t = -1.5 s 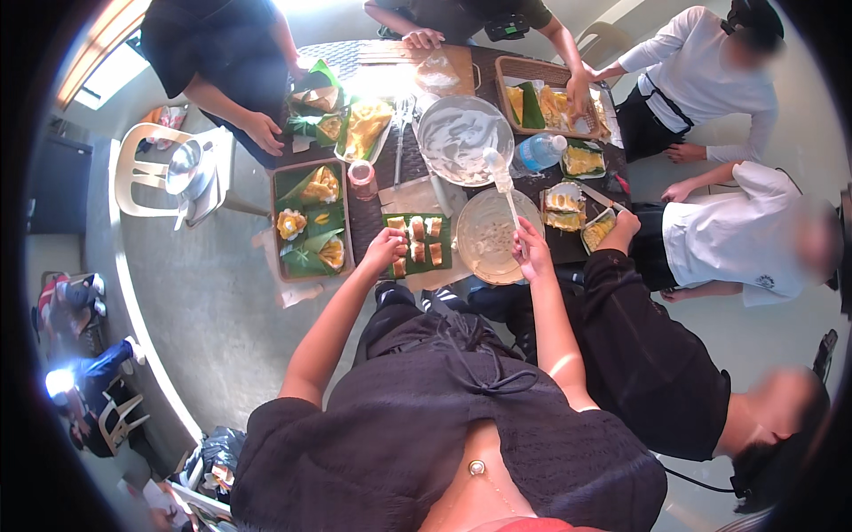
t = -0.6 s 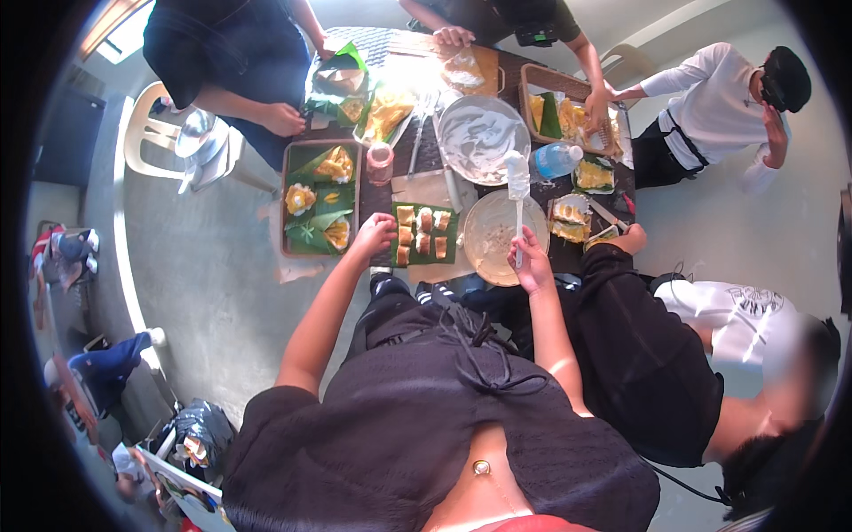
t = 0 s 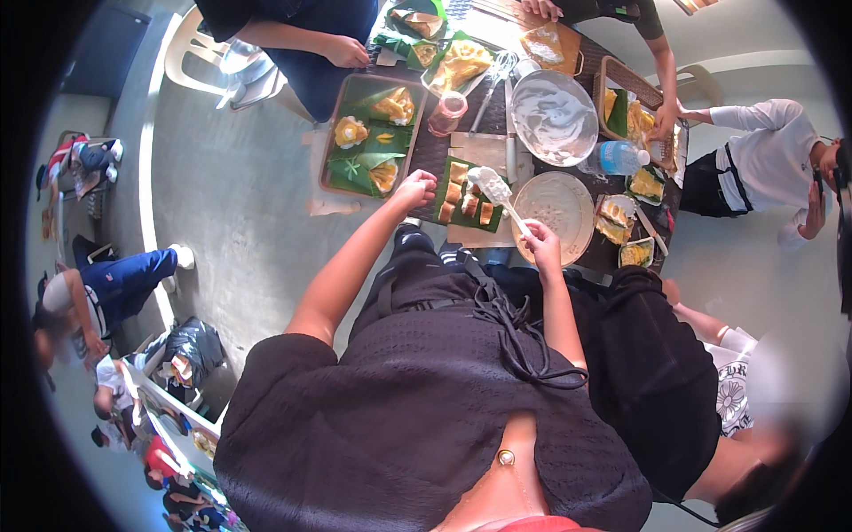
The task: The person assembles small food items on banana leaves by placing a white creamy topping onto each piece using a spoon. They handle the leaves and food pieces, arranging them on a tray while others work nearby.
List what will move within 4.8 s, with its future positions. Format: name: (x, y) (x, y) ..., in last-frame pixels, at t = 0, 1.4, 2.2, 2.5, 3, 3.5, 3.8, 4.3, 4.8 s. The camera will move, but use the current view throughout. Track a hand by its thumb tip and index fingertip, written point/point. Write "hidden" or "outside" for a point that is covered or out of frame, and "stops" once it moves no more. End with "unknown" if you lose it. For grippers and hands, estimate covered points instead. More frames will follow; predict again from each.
white spatula: (503, 201) (509, 203) (526, 208) (520, 216) (504, 230) (506, 229) (510, 229) (531, 211) (522, 206)
left hand: (433, 183)/(435, 181) (431, 183)/(432, 183) (437, 183)/(438, 182) (435, 183)/(436, 184) (436, 189)/(437, 190) (439, 193)/(440, 194) stops
right hand: (525, 235)/(523, 223) (535, 231)/(534, 222) (546, 247)/(544, 233) (544, 251)/(542, 239) (529, 259)/(527, 249) (529, 259)/(528, 248) (533, 262)/(531, 251) (555, 246)/(554, 233) (546, 234)/(544, 223)

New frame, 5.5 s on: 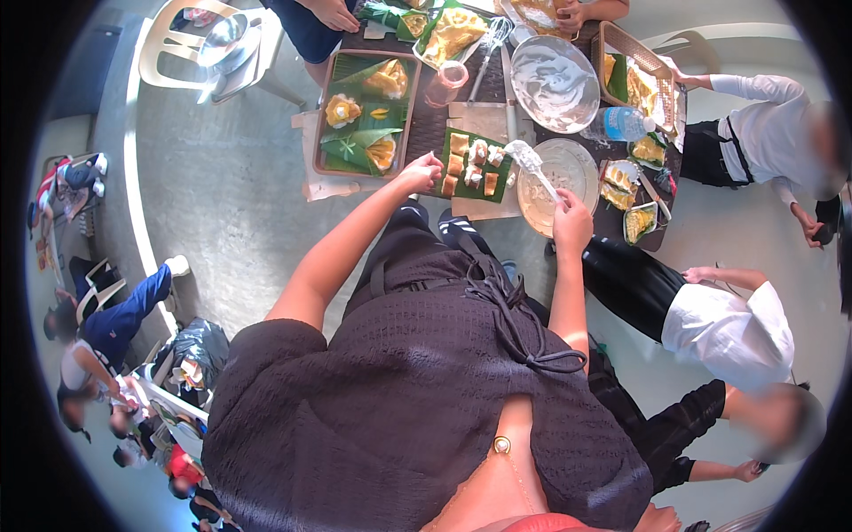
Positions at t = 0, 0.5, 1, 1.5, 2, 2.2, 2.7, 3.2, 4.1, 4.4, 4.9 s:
white spatula: (537, 170) (512, 169) (511, 164) (505, 164) (505, 163) (506, 164) (505, 164) (503, 167) (513, 188) (506, 193) (533, 183)
right hand: (563, 205)/(561, 193) (541, 196)/(538, 184) (539, 194)/(537, 182) (533, 196)/(531, 183) (533, 196)/(531, 183) (535, 197)/(531, 184) (535, 198)/(530, 185) (535, 199)/(530, 186) (544, 224)/(541, 212) (537, 226)/(534, 215) (566, 225)/(567, 212)

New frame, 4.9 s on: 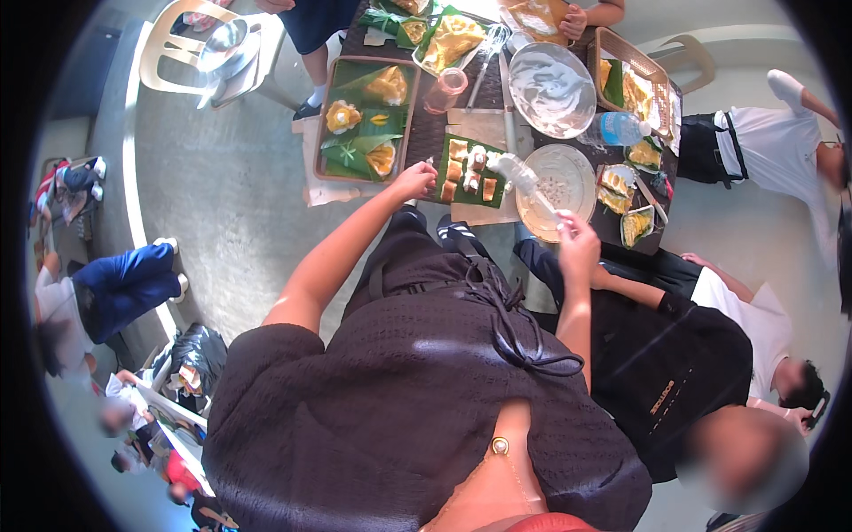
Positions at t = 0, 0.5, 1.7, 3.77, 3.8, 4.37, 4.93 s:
white spatula: (531, 188) (574, 108) (549, 102) (512, 199) stops
left hand: (434, 177)/(435, 176) (422, 171)/(427, 172) (419, 187)/(422, 186) (403, 199)/(406, 197) stops
right hand: (564, 228)/(565, 215) (598, 128)/(595, 122) (570, 111)/(567, 110) (537, 223)/(534, 214) stops

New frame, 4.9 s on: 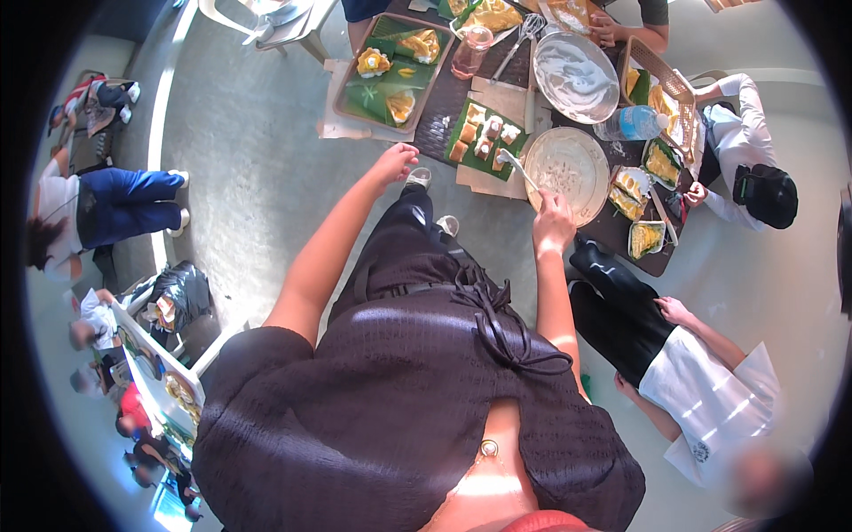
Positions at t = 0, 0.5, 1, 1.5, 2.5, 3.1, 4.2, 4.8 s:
white spatula: (519, 169) (519, 170) (522, 168) (524, 170) (530, 176) (587, 131) (567, 80) (570, 73)
left hand: (413, 154)/(417, 154) (416, 155)/(419, 156) (417, 155)/(421, 155) (419, 153)/(422, 154) (422, 146)/(426, 146) (420, 121)/(425, 121) (375, 128)/(382, 122) (371, 138)/(376, 134)
right hand: (546, 205)/(541, 193) (547, 207)/(542, 194) (548, 205)/(544, 193) (550, 204)/(547, 194) (553, 207)/(552, 196) (604, 169)/(604, 159) (588, 98)/(582, 91) (578, 111)/(577, 98)

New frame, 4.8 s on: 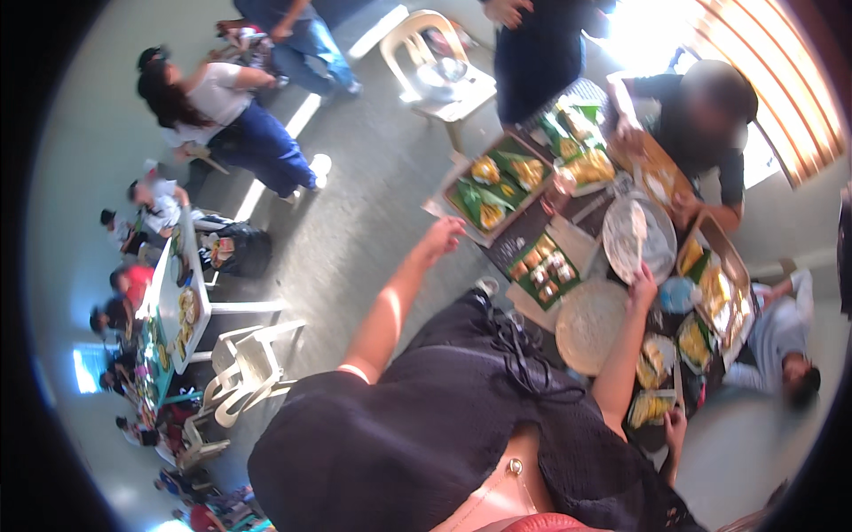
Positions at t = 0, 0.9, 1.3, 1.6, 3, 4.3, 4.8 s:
white spatula: (640, 237) (555, 275) (550, 272) (551, 271) (551, 270) (649, 235) (638, 215)
right hand: (635, 273)/(639, 262) (571, 306)/(572, 296) (563, 298)/(562, 291) (564, 301)/(562, 290) (568, 294)/(566, 285) (667, 247)/(666, 246) (652, 214)/(652, 216)

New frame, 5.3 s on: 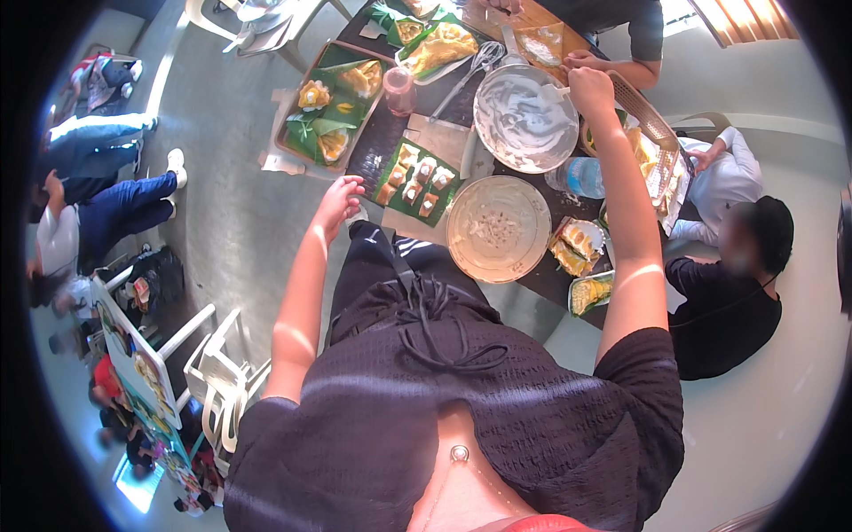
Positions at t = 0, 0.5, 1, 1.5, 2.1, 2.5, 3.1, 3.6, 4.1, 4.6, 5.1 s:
white spatula: (559, 92) (543, 108) (521, 146) (493, 170) (426, 188) (421, 186) (434, 187) (466, 190) (531, 135) (526, 144) (491, 162)
left hand: (354, 185)/(362, 182) (346, 189)/(352, 185) (333, 181)/(340, 178) (319, 174)/(327, 170) (301, 188)/(309, 184) (299, 191)/(307, 187) (303, 188)/(311, 186) (311, 183)/(318, 180) stops
right hand: (577, 85)/(577, 85) (565, 103)/(564, 103) (542, 163)/(543, 157) (512, 215)/(514, 204) (458, 213)/(454, 206) (454, 213)/(451, 205) (461, 217)/(461, 209) (484, 231)/(486, 219) (556, 168)/(555, 157) (543, 161)/(540, 153) (521, 197)/(521, 186)

